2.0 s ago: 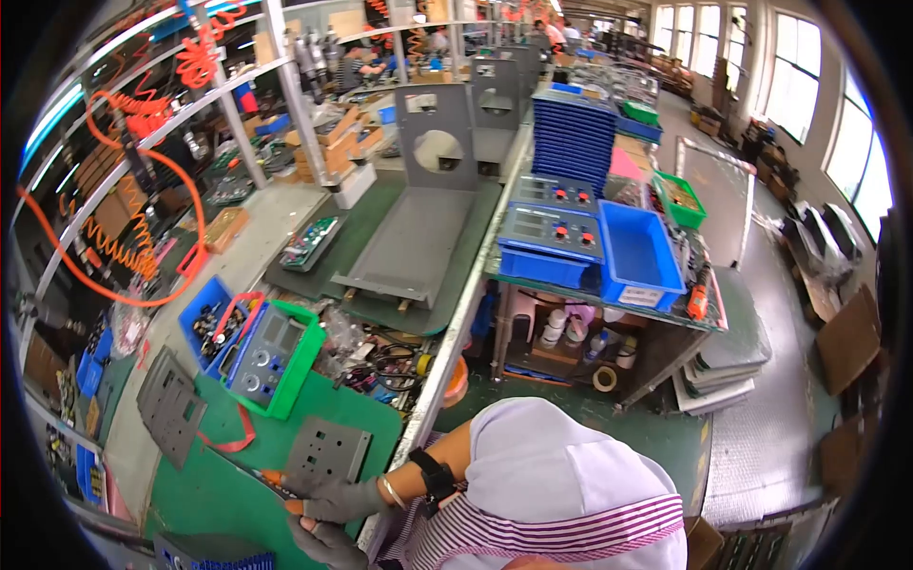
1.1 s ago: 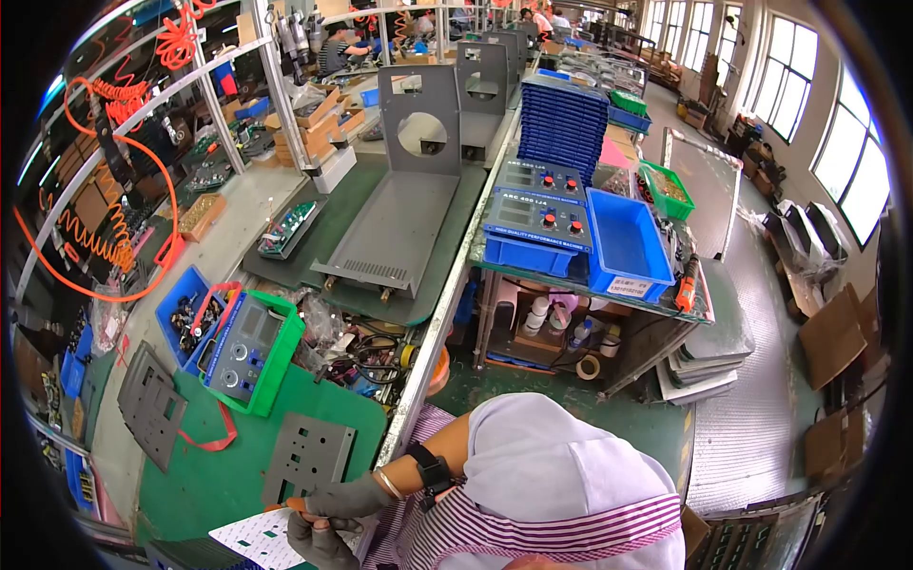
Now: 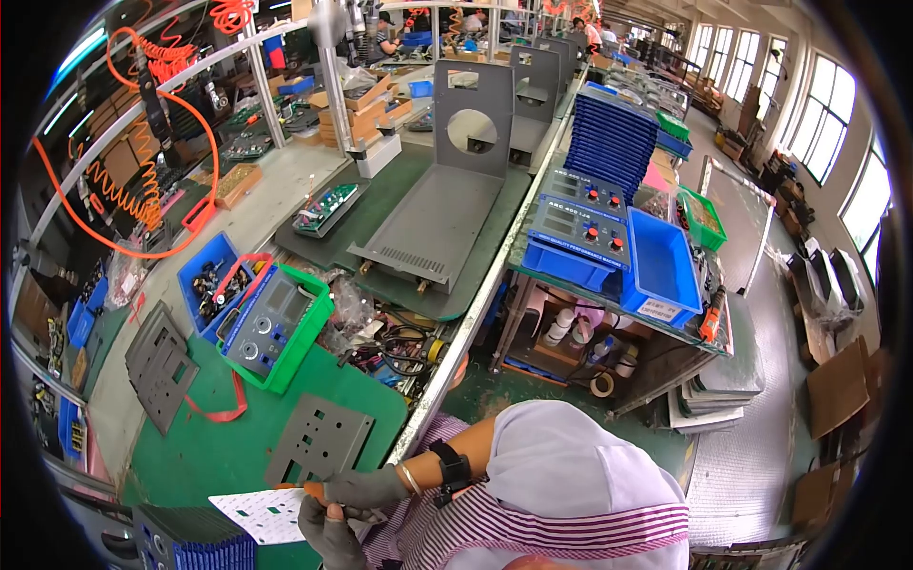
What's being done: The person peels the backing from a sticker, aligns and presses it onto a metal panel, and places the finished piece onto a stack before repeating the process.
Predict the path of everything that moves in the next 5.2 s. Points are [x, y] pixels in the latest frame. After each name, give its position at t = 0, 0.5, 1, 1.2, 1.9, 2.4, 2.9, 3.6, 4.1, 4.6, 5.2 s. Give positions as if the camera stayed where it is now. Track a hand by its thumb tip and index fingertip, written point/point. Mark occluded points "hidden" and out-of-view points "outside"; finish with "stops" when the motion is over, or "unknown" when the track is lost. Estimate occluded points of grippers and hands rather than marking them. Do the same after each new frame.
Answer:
ARC 400 control panel sticker: [267, 516] [306, 517] [313, 493] [313, 499] [276, 465] [256, 475] [262, 467] [254, 471] [242, 474] [260, 480] [272, 468]
white backing paper: [267, 516] [303, 520] [315, 532] [330, 558] outside [264, 508] [280, 502] [285, 512] [312, 531] [290, 525] [275, 499]
left hand: [333, 504]/[342, 499] [309, 530]/[309, 532] outside outside outside [329, 543]/[311, 545] [322, 537]/[327, 538] [330, 536]/[331, 538] [333, 532]/[316, 534] [305, 544]/[296, 537] outside
right hand: [320, 502]/[336, 511] [317, 495]/[310, 491] [308, 435]/[308, 432] [304, 430]/[303, 429] [294, 420]/[287, 413] [291, 468]/[281, 455] [302, 469]/[287, 455] [304, 473]/[287, 454] [301, 479]/[287, 460] [301, 472]/[289, 459] [304, 449]/[297, 432]

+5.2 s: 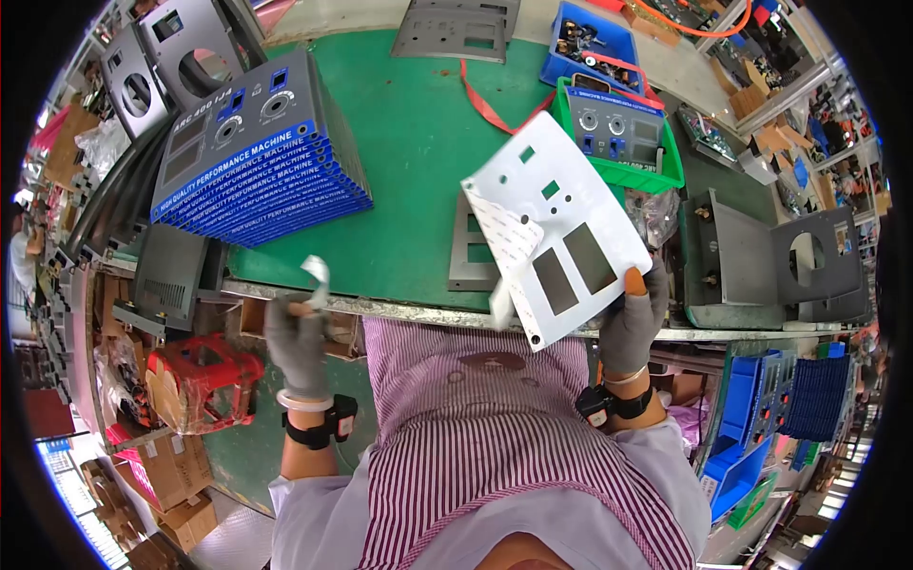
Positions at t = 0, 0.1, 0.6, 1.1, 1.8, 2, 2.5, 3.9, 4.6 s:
ARC 400 control panel sticker: [556, 228] [557, 237] [505, 222] [568, 213] [553, 207] [544, 212] [537, 217] [472, 268] [534, 346]
white backing paper: [505, 242] [503, 252] [459, 260] [323, 350] hidden hidden hidden hidden hidden
left hand: [316, 308]/[312, 305] [362, 320]/[354, 293] [441, 280]/[449, 267] [311, 358]/[315, 361] [329, 319]/[323, 318] [430, 350]/[416, 334] [464, 313]/[460, 319] [370, 243]/[381, 227] [522, 315]/[500, 282]
right hand: [635, 277]/[627, 248] [618, 275]/[614, 251] [601, 288]/[596, 263] [650, 262]/[647, 241] [631, 266]/[627, 250] [605, 267]/[600, 249] [602, 284]/[598, 257] [579, 323]/[566, 296] [552, 321]/[557, 299]

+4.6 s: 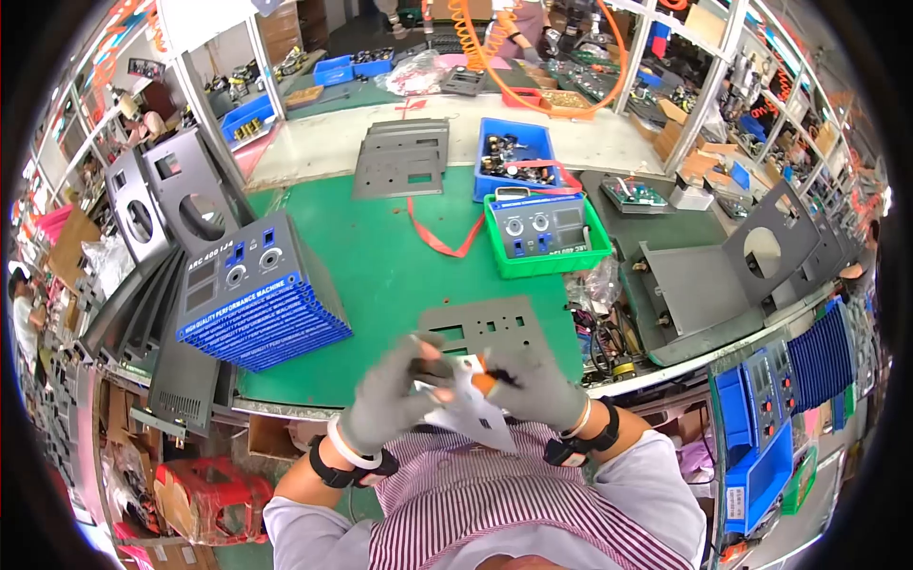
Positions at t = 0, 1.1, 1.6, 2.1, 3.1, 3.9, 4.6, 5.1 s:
ARC 400 control panel sticker: [468, 406] [491, 394] [457, 379] [446, 401] [483, 376] [425, 402] [469, 347] [488, 336]
white backing paper: hidden [363, 385] [391, 352] [389, 377] [324, 445] hidden hidden hidden
left hand: [449, 383]/[431, 366] [320, 407]/[324, 406] [329, 424]/[313, 409] [375, 387]/[364, 381] [313, 461]/[311, 461] [356, 417]/[373, 412] [389, 369]/[389, 376] [429, 336]/[416, 341]
right hand: [479, 387]/[483, 372] [527, 342]/[524, 328] [519, 336]/[516, 334] [512, 347]/[511, 343] [558, 326]/[553, 320] [515, 396]/[512, 385] [561, 365]/[548, 347] [553, 343]/[559, 347]

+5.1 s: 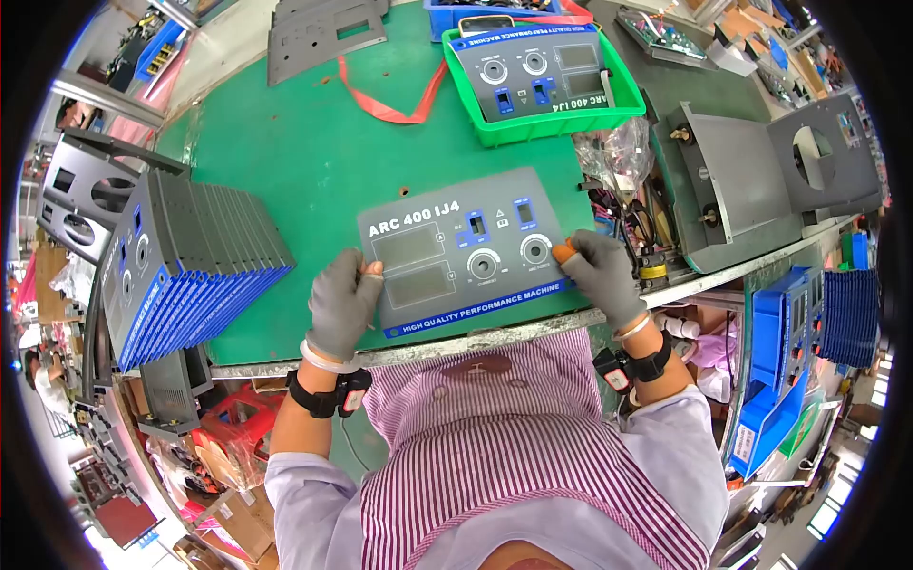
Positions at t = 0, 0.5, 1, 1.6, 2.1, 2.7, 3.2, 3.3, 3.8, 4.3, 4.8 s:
right hand: [565, 255]/[572, 258] [547, 250]/[564, 253] [551, 249]/[561, 250] stops

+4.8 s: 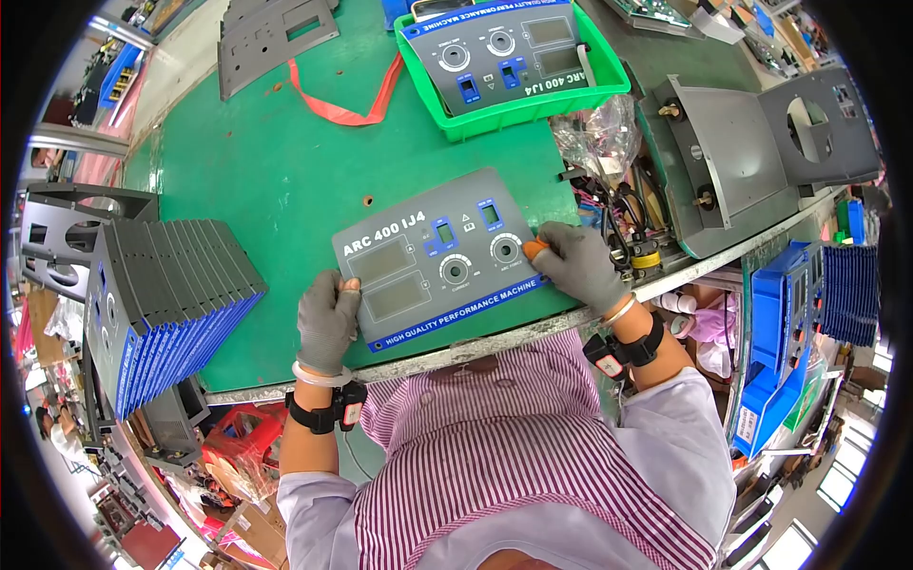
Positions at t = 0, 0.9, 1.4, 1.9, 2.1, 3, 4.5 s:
ARC 400 control panel sticker: [438, 259] [433, 266] [436, 268] [433, 264] [433, 263] [441, 287] [434, 317]
grey metal panel with cutouts: hidden [434, 265] [438, 270] [434, 266] [434, 265] [442, 285] [436, 313]
left hand: [355, 280]/[349, 297] [358, 284]/[342, 289] [391, 348]/[357, 335] [386, 346]/[356, 339] [382, 347]/[356, 338] [370, 360]/[360, 359] [311, 368]/[310, 372]
right hand: [531, 252]/[540, 245] [526, 258]/[548, 251] [524, 259]/[553, 252] [536, 261]/[550, 252] [539, 264]/[545, 259] [526, 290]/[523, 258] [551, 380]/[558, 310]

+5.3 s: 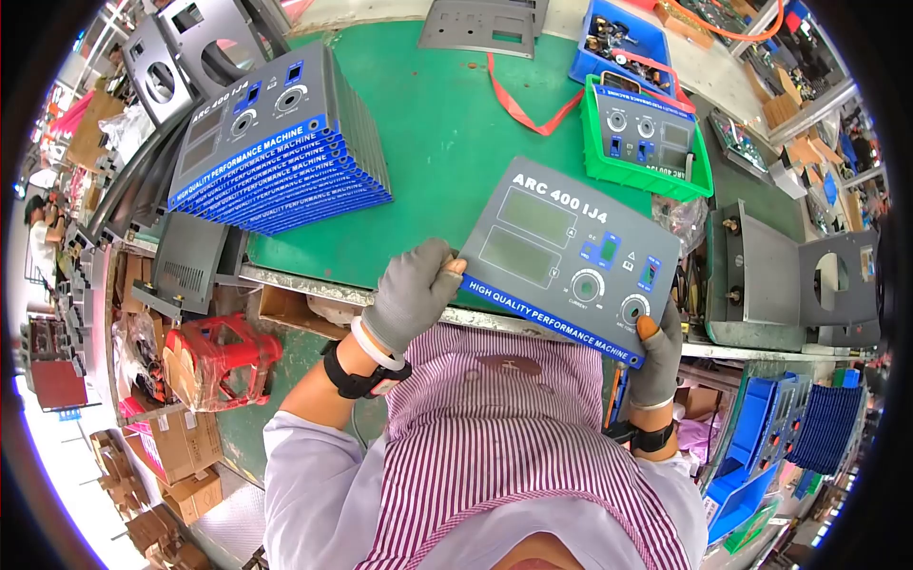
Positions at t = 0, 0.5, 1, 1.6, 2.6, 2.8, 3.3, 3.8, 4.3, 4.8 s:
ARC 400 control panel sticker: [568, 259] [571, 260] [574, 264] [570, 254] [228, 106] [178, 104] [208, 115] [181, 124] [190, 129] [190, 129]
grey metal panel with cutouts: [568, 259] [571, 260] [574, 264] [570, 254] [228, 106] [178, 104] [208, 115] [181, 124] [190, 129] [190, 129]
left hand: [453, 263]/[442, 269] [454, 270]/[443, 274] [456, 274]/[441, 277] [456, 285]/[447, 250] [202, 219]/[193, 197] [137, 196]/[134, 187] [171, 183]/[166, 182] [270, 223]/[247, 164] [100, 267]/[147, 231] unknown
right hand: [647, 316]/[645, 285] [647, 313]/[643, 285] [653, 318]/[646, 288] [660, 310]/[649, 278] [506, 77]/[496, 33] [296, 67]/[316, 37] [283, 100]/[319, 59] [286, 91]/[318, 61] [415, 104]/[436, 75] [502, 201]/[517, 172]

